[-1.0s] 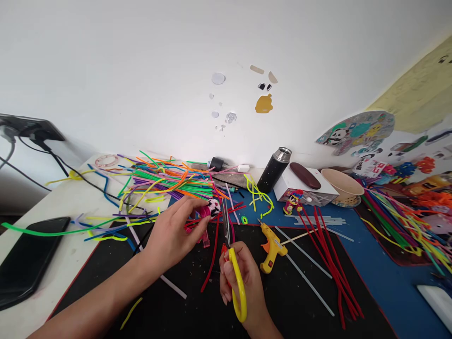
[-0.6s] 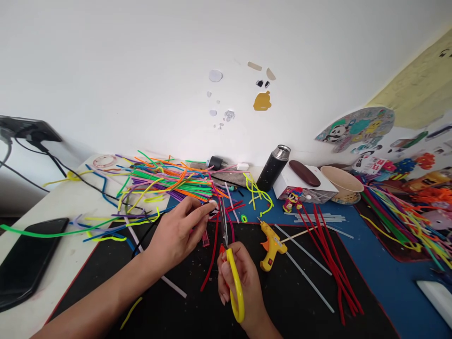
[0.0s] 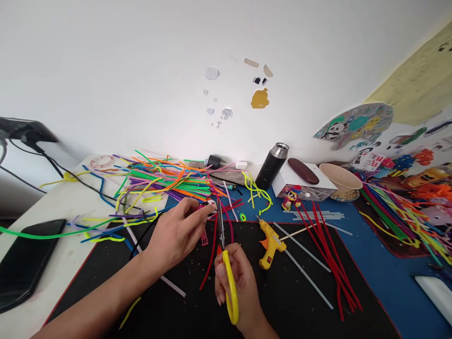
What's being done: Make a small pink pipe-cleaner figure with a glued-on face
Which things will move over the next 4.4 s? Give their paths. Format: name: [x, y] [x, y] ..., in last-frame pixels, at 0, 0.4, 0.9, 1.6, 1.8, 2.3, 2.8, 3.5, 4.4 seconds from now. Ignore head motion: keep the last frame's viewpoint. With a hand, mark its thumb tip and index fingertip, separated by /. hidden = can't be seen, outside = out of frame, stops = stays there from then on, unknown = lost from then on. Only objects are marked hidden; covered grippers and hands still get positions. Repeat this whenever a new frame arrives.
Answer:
red and yellow scissors: [225, 255] [224, 256] [225, 256] [224, 254] [224, 254] [223, 253] [222, 254] [221, 254] [204, 279]
pink figure head with white face: [211, 205] [211, 206] [211, 206] [212, 206] [212, 207] [213, 207] [213, 208] [212, 210] [191, 203]
left hand: [203, 217]/[215, 205] [204, 219]/[215, 207] [203, 220]/[215, 207] [205, 220]/[217, 208] [206, 220]/[217, 208] [206, 219]/[216, 209] [206, 220]/[216, 210] [207, 221]/[216, 211] [185, 204]/[190, 195]
right hand: [217, 260]/[219, 263] [216, 261]/[219, 265] [217, 259]/[220, 264] [217, 257]/[222, 266] [215, 256]/[222, 268] [215, 255]/[221, 269] [214, 256]/[220, 271] [213, 255]/[219, 272] [195, 290]/[203, 295]

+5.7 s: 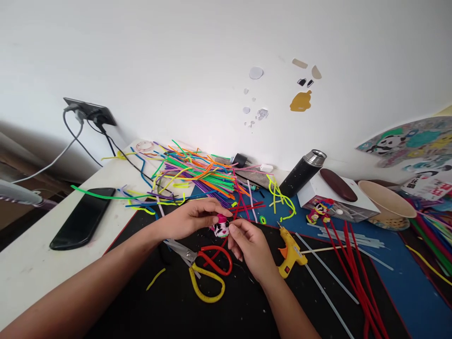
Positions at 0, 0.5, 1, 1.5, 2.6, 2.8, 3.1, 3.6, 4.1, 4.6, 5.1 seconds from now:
pink figure head with white face: [221, 227] [221, 232] [217, 228] [217, 225] [240, 240] [239, 236] stops
left hand: [222, 219]/[233, 218] [225, 224]/[231, 218] [222, 221]/[225, 218] [221, 218]/[225, 216] [242, 235]/[251, 235] [242, 229]/[251, 231] [242, 224]/[248, 227] [244, 253]/[240, 258] [243, 255]/[237, 260] [249, 257]/[241, 263] [255, 263]/[245, 269]
right hand: [229, 222]/[227, 231] [230, 230]/[228, 239] [262, 226]/[261, 230] [262, 231]/[260, 232] [262, 240]/[262, 243] [261, 247]/[260, 251] [256, 254]/[255, 258] [250, 260]/[249, 264] [253, 257]/[252, 263] [252, 260]/[249, 263] [251, 262]/[251, 266]

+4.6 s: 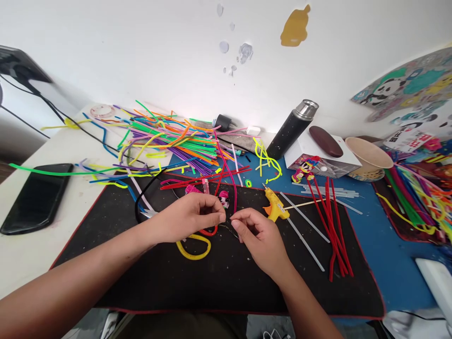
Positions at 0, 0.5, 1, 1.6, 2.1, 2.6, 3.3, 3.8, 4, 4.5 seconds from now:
left hand: [230, 219]/[222, 225] [235, 223]/[226, 230] [238, 224]/[226, 234] [238, 218]/[228, 229] [236, 220]/[225, 227] [233, 225]/[224, 231] [236, 223]/[225, 229] [234, 221]/[224, 228] [232, 216]/[221, 224] [231, 218]/[222, 225]

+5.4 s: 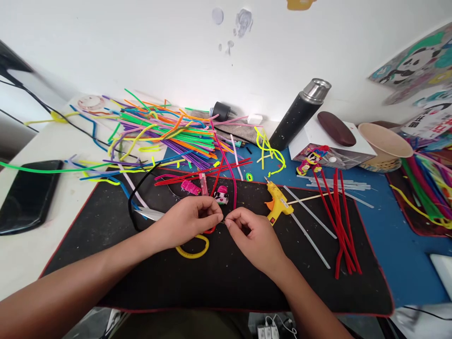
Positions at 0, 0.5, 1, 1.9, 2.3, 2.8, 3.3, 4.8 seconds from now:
tiny black pipe-cleaner piece: [225, 219] [232, 203] [228, 201] stops
left hand: [226, 216]/[218, 224] [208, 186]/[203, 194] stops
right hand: [228, 222]/[226, 226] [237, 205]/[234, 210] [232, 202]/[230, 206] stops

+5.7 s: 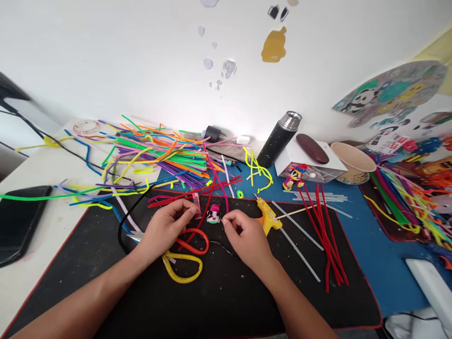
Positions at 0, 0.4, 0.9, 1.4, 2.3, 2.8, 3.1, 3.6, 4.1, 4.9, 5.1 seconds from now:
yellow hot glue gun: [268, 217] [268, 217] [268, 217] [268, 217] [267, 219] [258, 218] [258, 217] [259, 219] [254, 219] [256, 230] [255, 233]
tiny black pipe-cleaner piece: [221, 220] [224, 230] [219, 239] [218, 244] hidden hidden hidden hidden hidden hidden hidden
left hand: [201, 207]/[196, 215] [210, 220]/[205, 224] [221, 243]/[219, 237] [223, 248]/[216, 246] [234, 246]/[224, 243] [257, 243]/[250, 242] [251, 250]/[242, 251] [243, 265]/[234, 266] [238, 273]/[231, 271] [208, 234]/[204, 229] [209, 231]/[204, 225]
right hand: [225, 221]/[223, 225] [228, 231]/[224, 236] [222, 239]/[220, 246] [218, 245]/[217, 253] [251, 239]/[254, 230] [251, 248]/[246, 240] [256, 242]/[246, 241] [248, 245]/[247, 239] [246, 241]/[239, 223] [244, 240]/[236, 243] [238, 241]/[233, 241]

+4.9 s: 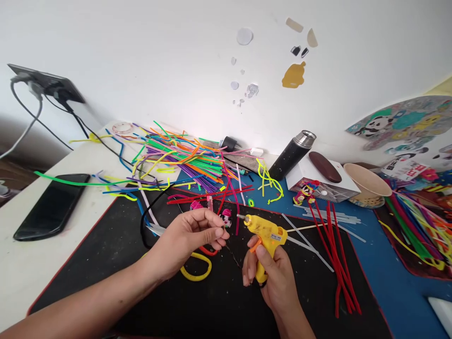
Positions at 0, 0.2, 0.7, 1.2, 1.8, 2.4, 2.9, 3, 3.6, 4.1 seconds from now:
yellow hot glue gun: [267, 237] [265, 240] [259, 240] [260, 239] [251, 239] [250, 239] stops
left hand: [228, 230]/[222, 227] [228, 228]/[222, 223] [223, 222]/[218, 213] [218, 220]/[213, 211] [215, 220]/[212, 209] stops
right hand: [257, 243]/[248, 247] [252, 244]/[244, 244] [244, 245]/[244, 262] [258, 249]/[243, 243] [239, 242]/[245, 270] [238, 241]/[238, 257] [236, 243]/[236, 255] [236, 243]/[236, 255] [236, 243]/[236, 254] [237, 242]/[238, 261]

